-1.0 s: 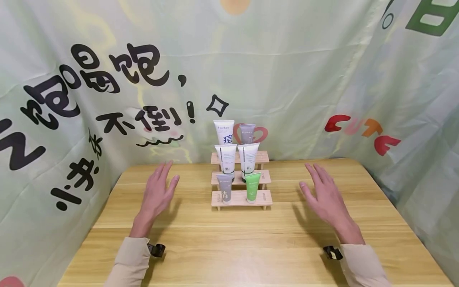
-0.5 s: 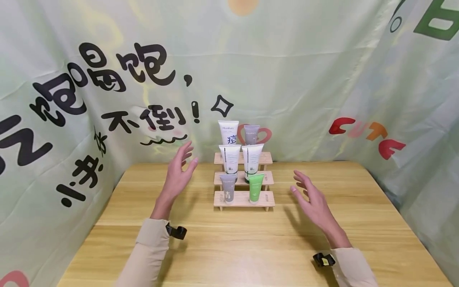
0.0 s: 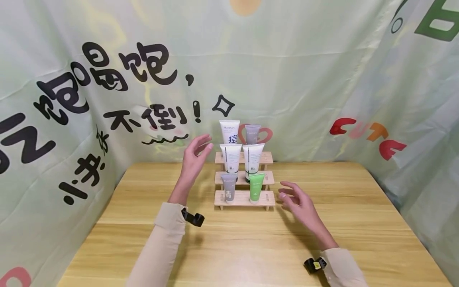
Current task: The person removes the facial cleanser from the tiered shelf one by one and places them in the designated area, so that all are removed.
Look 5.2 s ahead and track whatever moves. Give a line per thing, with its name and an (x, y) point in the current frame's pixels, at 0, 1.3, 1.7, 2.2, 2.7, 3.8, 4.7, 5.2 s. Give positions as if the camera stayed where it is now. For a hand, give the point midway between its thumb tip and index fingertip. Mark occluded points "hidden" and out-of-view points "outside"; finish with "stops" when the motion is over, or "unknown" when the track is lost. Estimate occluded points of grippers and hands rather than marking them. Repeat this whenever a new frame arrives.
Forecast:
white tube with blue band: (230, 139) (230, 139) (224, 139) (208, 145) (193, 164) (194, 182) stops
left hand: (213, 140) (230, 130) (223, 132) (204, 134) (189, 152) (193, 176) (194, 180) (195, 180)
right hand: (285, 189) (277, 196) stops

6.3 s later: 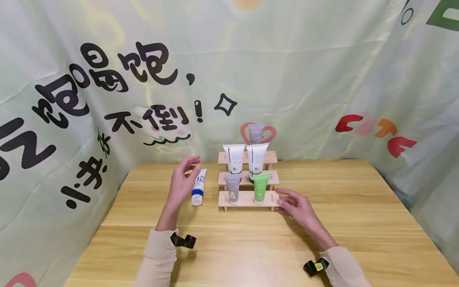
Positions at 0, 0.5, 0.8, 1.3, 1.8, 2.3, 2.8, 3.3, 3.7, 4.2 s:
slim gray tube with white cap: (255, 138) (255, 138) (255, 138) (255, 138) (256, 138) (253, 139) (236, 132) (207, 142) (198, 159) (197, 169)
left hand: (204, 162) (221, 143) (235, 132) (252, 125) (256, 130) (253, 130) (233, 118) (206, 123) (198, 145) (198, 162)

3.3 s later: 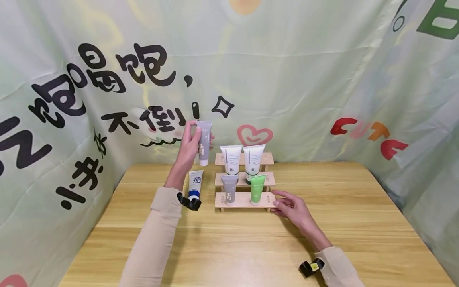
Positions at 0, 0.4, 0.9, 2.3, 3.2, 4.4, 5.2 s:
slim gray tube with white cap: (204, 143) (195, 160) (194, 170) (178, 185) (177, 190) hidden (175, 190)
left hand: (204, 125) (195, 146) (195, 163) (179, 181) (176, 185) (193, 170) (217, 166)

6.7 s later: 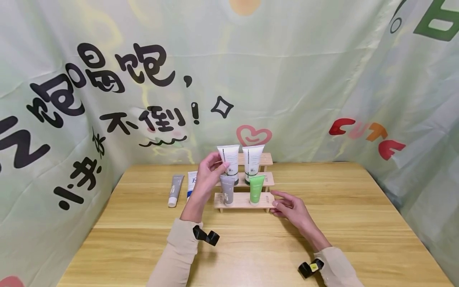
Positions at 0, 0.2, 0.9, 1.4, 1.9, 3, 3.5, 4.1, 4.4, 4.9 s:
white tube with dark green cap: (229, 163) (229, 162) (206, 162) (193, 171) (185, 181) (160, 182) (161, 186) (161, 189) stops
left hand: (231, 159) (229, 158) (205, 155) (192, 161) (185, 170) (157, 175) (159, 180) (156, 183) (155, 183) (156, 178)

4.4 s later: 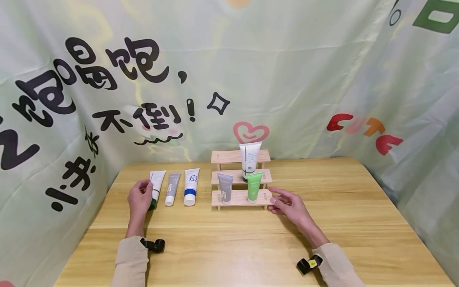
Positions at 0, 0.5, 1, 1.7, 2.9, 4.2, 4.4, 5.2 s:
white tube with dark green cap: (249, 160) (249, 160) (249, 160) (249, 160) (249, 160) (247, 160) (242, 156) (196, 151)
left hand: (151, 182) (152, 177) (165, 171) (193, 173) (237, 155) (248, 152) (241, 148) (196, 137)

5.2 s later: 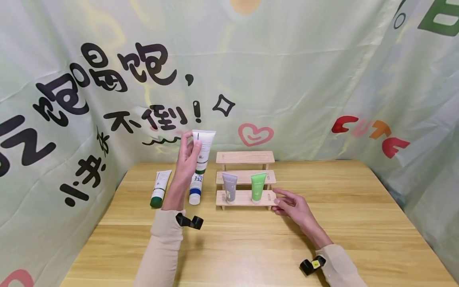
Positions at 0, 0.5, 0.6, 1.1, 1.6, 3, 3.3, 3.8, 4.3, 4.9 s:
white tube with dark green cap: (202, 151) (190, 169) (189, 172) (188, 183) (188, 199) (189, 234) stops
left hand: (201, 138) (185, 152) (184, 156) (187, 173) (187, 188) (191, 220) (190, 220) (191, 221) (187, 214) (204, 199)

